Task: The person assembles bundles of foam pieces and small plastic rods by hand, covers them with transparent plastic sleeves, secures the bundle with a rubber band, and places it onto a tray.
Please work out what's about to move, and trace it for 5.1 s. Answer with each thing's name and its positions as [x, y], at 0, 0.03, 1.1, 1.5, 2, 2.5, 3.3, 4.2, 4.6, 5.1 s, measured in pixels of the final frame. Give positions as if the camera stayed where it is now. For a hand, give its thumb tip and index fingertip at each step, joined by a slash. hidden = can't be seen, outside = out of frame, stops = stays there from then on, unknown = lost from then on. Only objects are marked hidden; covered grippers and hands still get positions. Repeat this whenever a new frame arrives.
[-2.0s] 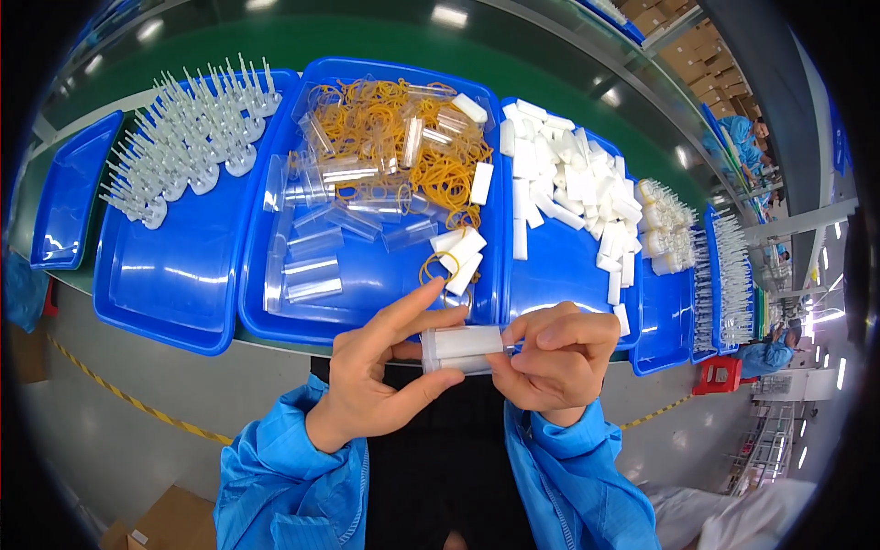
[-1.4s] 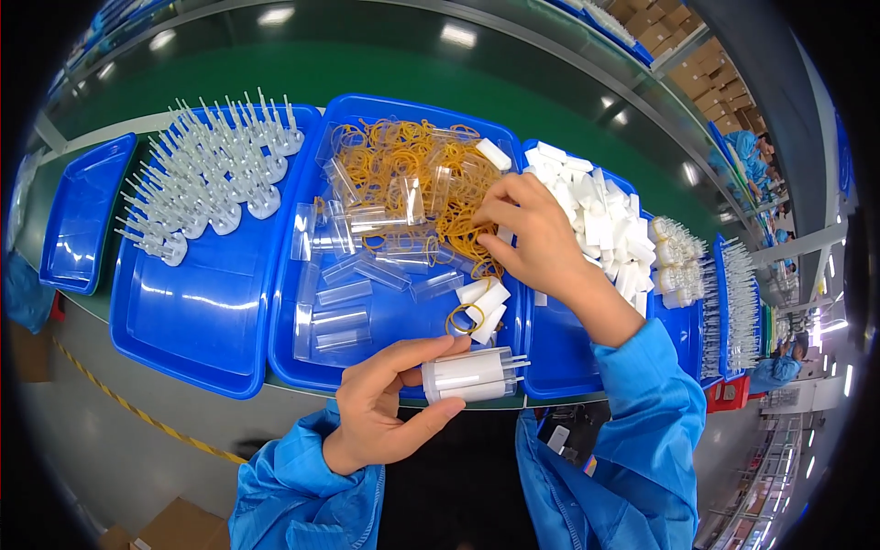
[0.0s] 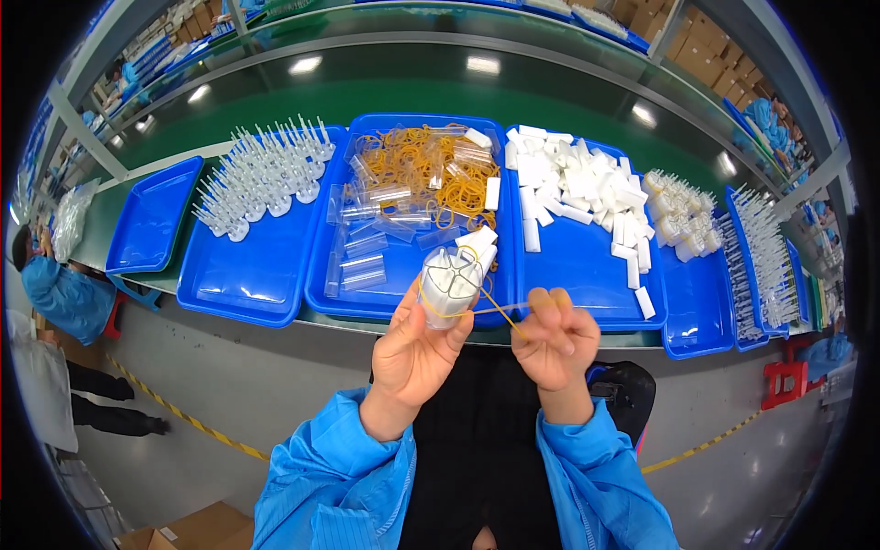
sleeved foam and rod bundle: [448, 286] [451, 286] [523, 308] [619, 276] [706, 274] hidden hidden hidden hidden hidden
yellow rubber band: [484, 297] [489, 299] [532, 303] [629, 276] hidden hidden hidden hidden hidden hidden
plastic base with thin rods: hidden hidden hidden hidden hidden hidden [253, 227] [492, 300] stops
white foam piece: [633, 272] [633, 272] [633, 272] [633, 272] [633, 272] [633, 272] [627, 268] [547, 318] [517, 320] [509, 305]
left hand: [406, 305]/[435, 262] [410, 307]/[438, 263] [514, 342]/[498, 275] [505, 331]/[496, 278] [481, 327]/[482, 289] [300, 248]/[293, 246] [251, 237]/[246, 235] [474, 308]/[472, 295] [473, 309]/[470, 297] [479, 317]/[476, 309]
right hand: [572, 313]/[561, 309] [573, 311]/[562, 295] [565, 274]/[532, 259] [659, 266]/[643, 241] [694, 267]/[710, 260] [649, 277]/[659, 254] [625, 275]/[628, 259] [545, 324]/[561, 298] [520, 321]/[534, 312] [516, 311]/[533, 296]

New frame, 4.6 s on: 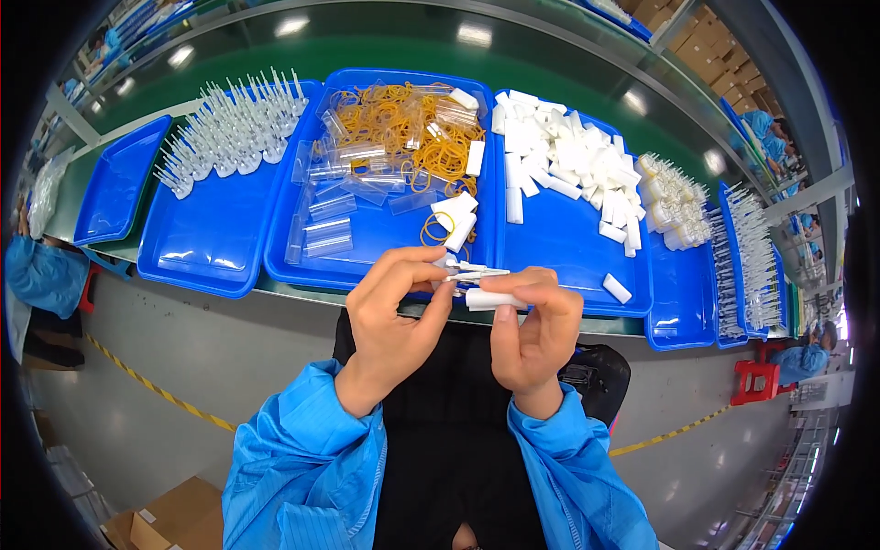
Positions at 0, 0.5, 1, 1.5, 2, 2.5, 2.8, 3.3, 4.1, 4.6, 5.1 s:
plastic base with thin rods: [463, 276] [466, 277] [475, 275] [467, 286] [480, 288] [468, 267] [468, 267] [471, 269] [476, 272] [488, 281] [479, 300]
white foam piece: [495, 298] [487, 280] [478, 282] [453, 301] [474, 312] [471, 290] [478, 293] [472, 294] [472, 298] [490, 302] [477, 311]
white foam piece: [617, 289] [617, 289] [617, 289] [611, 285] [597, 263] [524, 273] [509, 270] [493, 271] [505, 283] [499, 289] [484, 305]
left hand: [446, 282]/[443, 268] [452, 291]/[450, 283] [442, 290]/[455, 256] [438, 302]/[450, 274] [456, 292]/[457, 278] [438, 278]/[438, 264] [450, 283]/[448, 270] [453, 277]/[447, 275] [447, 287]/[448, 261] [462, 300]/[468, 273] [456, 282]/[466, 278]
right hand: [498, 299]/[515, 291] [494, 287]/[513, 272] [486, 298]/[496, 273] [609, 280]/[618, 259] [595, 261]/[594, 245] [520, 275]/[511, 263] [508, 266]/[504, 252] [493, 280]/[503, 263] [487, 292]/[492, 263] [505, 275]/[513, 258] [473, 315]/[478, 282]

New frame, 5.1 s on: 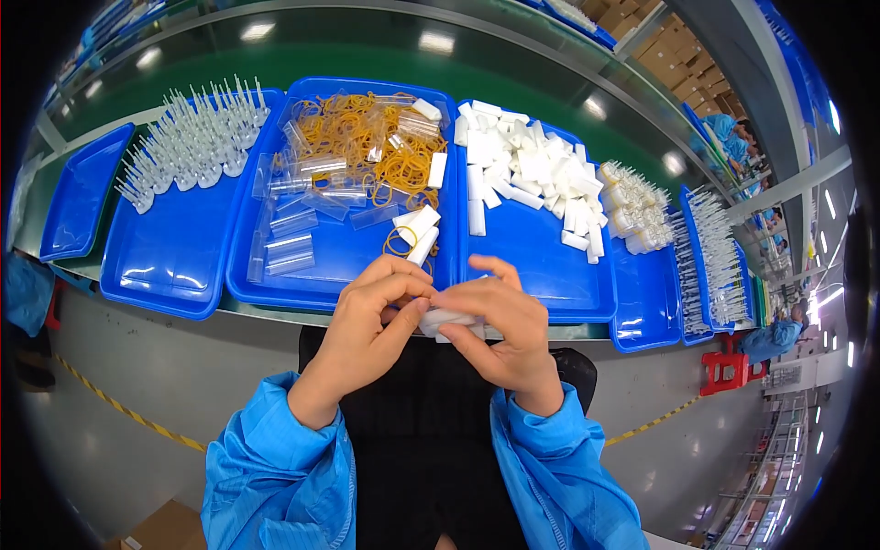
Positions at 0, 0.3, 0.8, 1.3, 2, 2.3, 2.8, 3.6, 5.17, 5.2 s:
plastic base with thin rods: [448, 316] [458, 277] [452, 280] [442, 288] [437, 281] [437, 280] [413, 274] [420, 283] [447, 288] [447, 289]
white foam piece: [447, 327] [475, 295] [455, 298] [443, 309] [449, 299] [451, 291] [424, 284] [424, 303] hidden hidden
white foam piece: [451, 318] [455, 288] [449, 287] [445, 300] [432, 295] [432, 289] [402, 283] [427, 288] hidden hidden
white foam piece: [476, 217] [476, 217] [476, 217] [476, 217] [476, 217] [476, 217] [476, 217] [536, 244] [444, 283] [444, 283]
left hand: [424, 298]/[434, 293] [431, 287]/[440, 283] [427, 293]/[429, 279] [417, 295]/[419, 283] [411, 288]/[415, 277] [414, 290]/[419, 280] [384, 281]/[394, 277] [391, 295]/[390, 278] [416, 309]/[421, 278] [417, 312]/[423, 279]
right hand: [443, 331]/[447, 299] [485, 300]/[510, 270] [448, 304]/[469, 280] [454, 315]/[466, 278] [428, 315]/[433, 266] [430, 304]/[433, 265] [490, 225]/[481, 199] [533, 248]/[533, 237] [452, 300]/[466, 279] [453, 300]/[464, 279]

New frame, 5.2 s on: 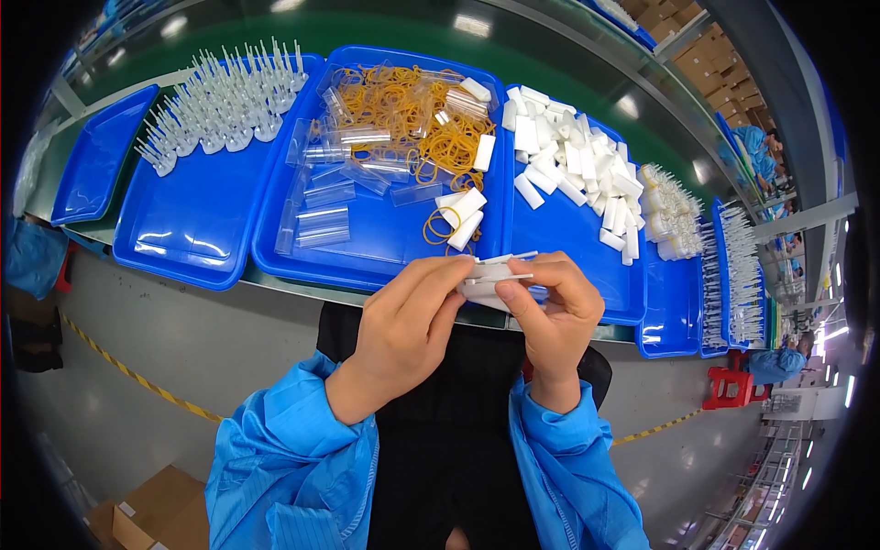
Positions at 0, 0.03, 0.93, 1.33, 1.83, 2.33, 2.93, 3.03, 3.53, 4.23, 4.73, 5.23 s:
plastic base with thin rods: [490, 278] [490, 278] [476, 274] [474, 280] [481, 271] [463, 271] [466, 269] [465, 269] [465, 272] [471, 269] [480, 283] [467, 273]
white foam piece: hidden hidden [490, 286] [486, 290] [485, 290] [464, 293] [471, 293] [471, 291] [469, 293] [479, 298] [486, 301] [469, 293]
white foam piece: [488, 272] [489, 273] [462, 260] [466, 264] [494, 255] [471, 250] [479, 250] [479, 249] [481, 252] [494, 249] [485, 262] [469, 251]
white foam piece: [528, 191] [528, 191] [528, 191] [528, 191] [528, 191] [522, 193] [514, 260] [507, 265] [487, 271] [468, 271] [490, 272] [475, 259]
white foam piece: [540, 179] [540, 179] [540, 179] [540, 179] [540, 179] [540, 179] [540, 179] [540, 179] [540, 179] [540, 179] [542, 181] [558, 240]
left hand: [455, 296]/[465, 265] [455, 299]/[467, 266] [443, 281]/[450, 260] [443, 281]/[453, 264] [457, 293]/[455, 279] [434, 284]/[433, 267] [438, 280]/[441, 270] [437, 280]/[440, 270] [436, 281]/[439, 271] [433, 292]/[453, 251] [437, 289]/[452, 277] [440, 288]/[444, 272]
right hand: [493, 290]/[509, 269] [495, 291]/[508, 270] [521, 282]/[522, 240] [503, 289]/[510, 262] [491, 299]/[499, 267] [530, 223]/[529, 205] [527, 261]/[537, 244] [521, 267]/[535, 254] [513, 273]/[520, 260] [490, 280]/[493, 265] [546, 216]/[544, 193] [576, 241]/[573, 231]

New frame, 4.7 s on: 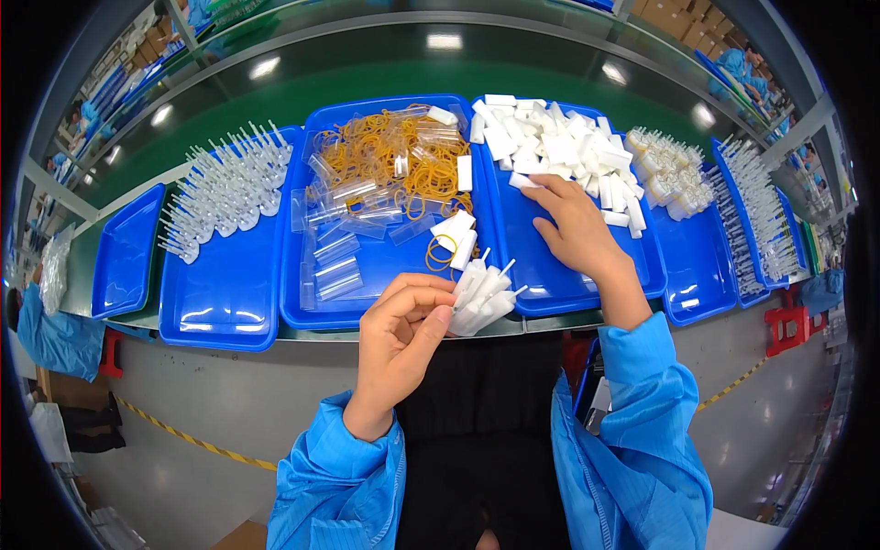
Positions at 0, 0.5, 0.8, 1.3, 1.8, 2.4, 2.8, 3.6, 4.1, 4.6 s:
plastic base with thin rods: [480, 297] [467, 290] [474, 291] [472, 293] [470, 291] [485, 298] [509, 290] [386, 279] [329, 286] [374, 289]
white foam piece: [485, 285] [470, 277] [473, 271] [471, 277] [479, 270] hidden hidden hidden hidden hidden
white foam piece: [524, 181] [540, 237] [499, 275] [489, 280] [468, 292] hidden hidden hidden hidden hidden
left hand: [442, 312]/[453, 299] [447, 310]/[445, 295] [452, 310]/[450, 296] [451, 309]/[444, 307] [449, 312]/[443, 307] [457, 318]/[451, 301] [481, 343]/[490, 297] [404, 312]/[368, 253] [335, 311]/[304, 263] [389, 321]/[356, 273]
right hand: [539, 213]/[530, 192] [559, 232]/[553, 224] [518, 267]/[526, 256] [507, 280]/[515, 266] [491, 299]/[495, 288] [479, 343]/[535, 211] [464, 316]/[479, 283] [415, 275]/[410, 226] [414, 160]/[389, 143] [473, 176]/[470, 149]

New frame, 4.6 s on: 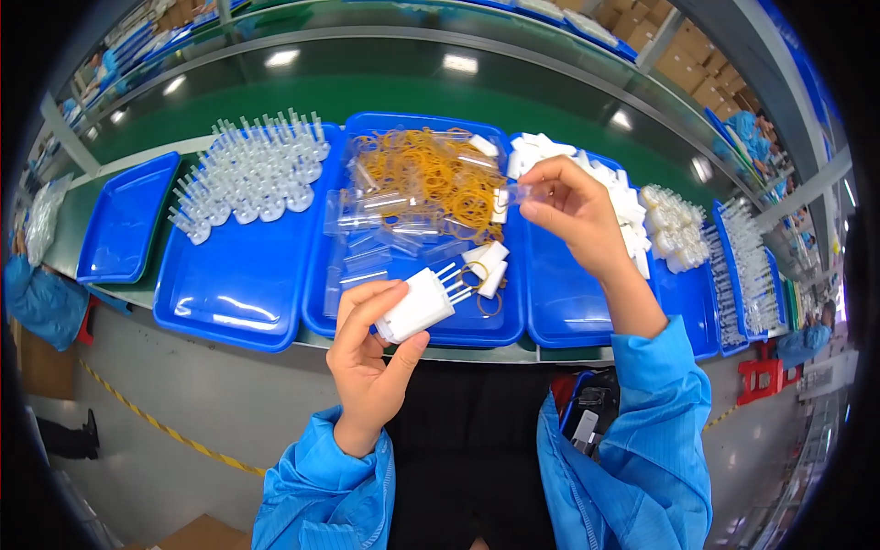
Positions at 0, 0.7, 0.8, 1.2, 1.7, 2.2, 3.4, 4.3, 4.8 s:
plastic base with thin rods: [418, 304] [495, 330] [494, 331] [496, 328] [496, 329] [495, 330] [492, 341] [505, 327] [506, 319]
transparent plastic sleeve: [517, 195] [571, 319] [567, 325] [552, 356] [553, 357] [547, 348] [552, 337] [540, 307] [526, 304]
left hand: [427, 337]/[404, 285] [495, 359]/[493, 314] [493, 360]/[493, 316] [494, 356]/[497, 319] [495, 359]/[503, 329] [501, 358]/[500, 325] [502, 361]/[508, 334] [505, 343]/[505, 314] [506, 338]/[496, 305]
right hand: [522, 211]/[523, 185] [596, 315]/[573, 300] [593, 316]/[568, 304] [575, 348]/[554, 330] [581, 334]/[549, 335] [571, 336]/[545, 333] [568, 336]/[574, 318] [484, 357]/[560, 280] [480, 345]/[539, 276]

